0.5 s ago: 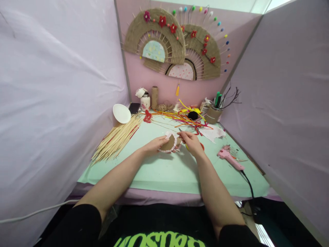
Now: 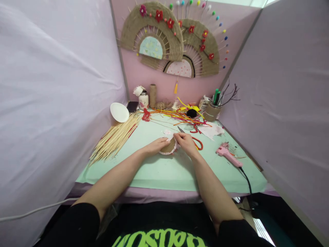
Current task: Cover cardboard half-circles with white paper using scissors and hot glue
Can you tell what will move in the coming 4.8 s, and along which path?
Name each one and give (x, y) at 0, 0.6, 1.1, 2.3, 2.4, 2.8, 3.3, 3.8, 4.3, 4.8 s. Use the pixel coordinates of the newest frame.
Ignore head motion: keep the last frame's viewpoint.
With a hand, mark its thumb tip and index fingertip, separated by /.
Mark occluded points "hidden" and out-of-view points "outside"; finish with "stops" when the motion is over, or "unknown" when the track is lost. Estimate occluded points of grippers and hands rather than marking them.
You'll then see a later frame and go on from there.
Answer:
paper-covered cardboard half-circle: (168, 146) (167, 139) (167, 143) (158, 131) (158, 131) (156, 128) (158, 129) (160, 132) (164, 135) (164, 137)
pink hot glue gun: (227, 154) (227, 154) (227, 154) (227, 154) (227, 154) (227, 154) (226, 152) (223, 150) (182, 146) (175, 150)
left hand: (172, 142)/(175, 145) (168, 136)/(169, 135) (170, 139)/(170, 139) (156, 128)/(159, 127) (155, 128)/(158, 126) (153, 125)/(156, 124) (155, 126)/(156, 125) (154, 126)/(162, 127) (160, 132)/(166, 131) (162, 133)/(169, 132)
right hand: (174, 133)/(173, 139) (172, 135)/(172, 139) (171, 136)/(172, 140) (187, 141)/(192, 140) (188, 141)/(191, 140) (189, 140)/(194, 138) (224, 156)/(231, 154) (223, 151)/(227, 150) (184, 151)/(184, 143) (180, 155)/(177, 149)

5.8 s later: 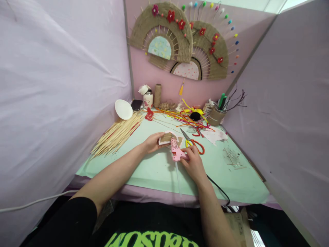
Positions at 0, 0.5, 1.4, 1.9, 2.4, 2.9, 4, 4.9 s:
paper-covered cardboard half-circle: (166, 139) (166, 138) (165, 136) (165, 136) (171, 143) (169, 144) (170, 144) (171, 141)
pink hot glue gun: (177, 152) (177, 151) (187, 145) (222, 151) (222, 157) stops
left hand: (165, 134)/(171, 133) (165, 134)/(171, 134) (161, 132)/(169, 132) (162, 132)/(168, 132) (168, 137)/(174, 138) (170, 137)/(171, 138) stops
right hand: (182, 157)/(180, 152) (181, 157)/(180, 152) (185, 151)/(185, 148) (221, 154)/(224, 153) (185, 135)/(184, 139) (175, 138)/(177, 142) (178, 137)/(179, 146) (176, 139)/(177, 143)

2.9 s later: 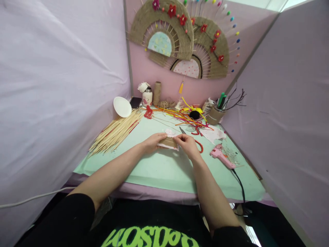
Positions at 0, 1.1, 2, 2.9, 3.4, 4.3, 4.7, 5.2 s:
paper-covered cardboard half-circle: (168, 143) (169, 143) (170, 140) (166, 135) (165, 134) (174, 132) (195, 121) (175, 128)
left hand: (169, 135)/(170, 137) (170, 136)/(172, 138) (171, 136)/(171, 135) (165, 132)/(166, 132) (165, 131)/(166, 130) (158, 122)/(160, 128) (164, 134)/(164, 132) (175, 127)/(176, 131)
right hand: (175, 137)/(176, 141) (177, 136)/(178, 144) (175, 137)/(176, 141) (195, 140)/(195, 139) (228, 146)/(224, 154) (181, 132)/(181, 132) (198, 125)/(197, 126) (181, 133)/(177, 132)

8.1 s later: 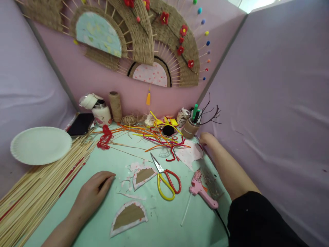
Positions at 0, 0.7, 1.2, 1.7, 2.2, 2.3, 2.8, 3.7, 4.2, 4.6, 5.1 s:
small bunch of wooden skewers: (126, 149) (126, 149) (126, 149) (126, 149) (126, 149) (126, 149) (126, 149) (79, 126) (10, 94) (71, 122) (80, 127)
red string bundle: (105, 138) (105, 138) (105, 138) (105, 138) (105, 138) (105, 138) (119, 128) (92, 143) (78, 141) (103, 154) (99, 152)
bunch of colored pipe cleaners: (157, 138) (157, 138) (150, 133) (148, 137) (146, 137) (145, 138) (147, 139) (139, 149) (82, 197) stops
left hand: (114, 178)/(115, 178) (117, 184)/(121, 184) (117, 184)/(121, 187) (117, 187)/(122, 190) (111, 204)/(119, 191) (107, 202)/(115, 188) (119, 146)/(129, 136) (90, 142)/(88, 140) (75, 106)/(78, 116) (110, 135)/(106, 138) (108, 138)/(111, 140)
right hand: (201, 142)/(200, 143) (177, 140)/(178, 134) (138, 136)/(136, 129) (151, 133)/(152, 131) (152, 133)/(153, 131) (151, 134)/(153, 132) (152, 138)/(153, 136) (155, 139)/(155, 136) (155, 127)/(154, 126) (122, 131)/(121, 131) (101, 136)/(106, 131)

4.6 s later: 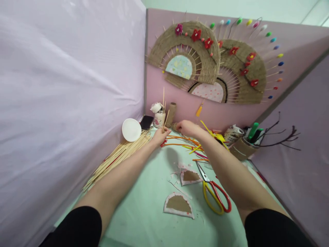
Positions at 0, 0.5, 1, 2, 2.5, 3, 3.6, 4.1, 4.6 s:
pink hot glue gun: (258, 221) (258, 221) (258, 221) (258, 221) (258, 221) (258, 221) (259, 218) (281, 231) outside
small bunch of wooden skewers: (164, 114) (166, 118) (171, 119) (179, 118) (165, 122) (163, 133) (159, 125) (160, 125) (161, 129)
red string bundle: (163, 143) (160, 142) (155, 141) (143, 141) stops
left hand: (171, 130)/(168, 132) (168, 133)/(169, 135) (168, 136)/(169, 139) (180, 135)/(180, 136) (170, 134)/(170, 136) (169, 146)/(167, 150) (164, 147)/(165, 146) stops
right hand: (181, 130)/(177, 130) (168, 129)/(170, 127) (163, 133)/(164, 133) (180, 131)/(181, 133) unknown

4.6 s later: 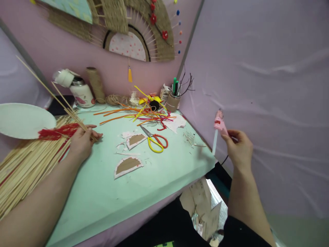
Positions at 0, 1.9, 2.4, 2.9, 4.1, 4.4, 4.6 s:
pink hot glue gun: (221, 124) (193, 143) stops
small bunch of wooden skewers: (64, 104) (73, 101) (72, 100) (75, 102) (93, 124) (81, 122) (88, 127)
white patterned paper scrap: (175, 123) (185, 90) (161, 106) (160, 109) (155, 111) stops
left hand: (93, 128)/(96, 126) (96, 128)/(99, 129) (96, 128)/(98, 129) (97, 129)/(98, 129) (104, 129)/(106, 129) (96, 131)/(101, 129) (99, 131)/(100, 132)
right hand: (223, 133)/(225, 131) (189, 88)/(191, 86) (170, 101)/(172, 102) (167, 116)/(166, 117) (126, 130)/(127, 132) (103, 143)/(106, 145) (106, 144)/(110, 147)

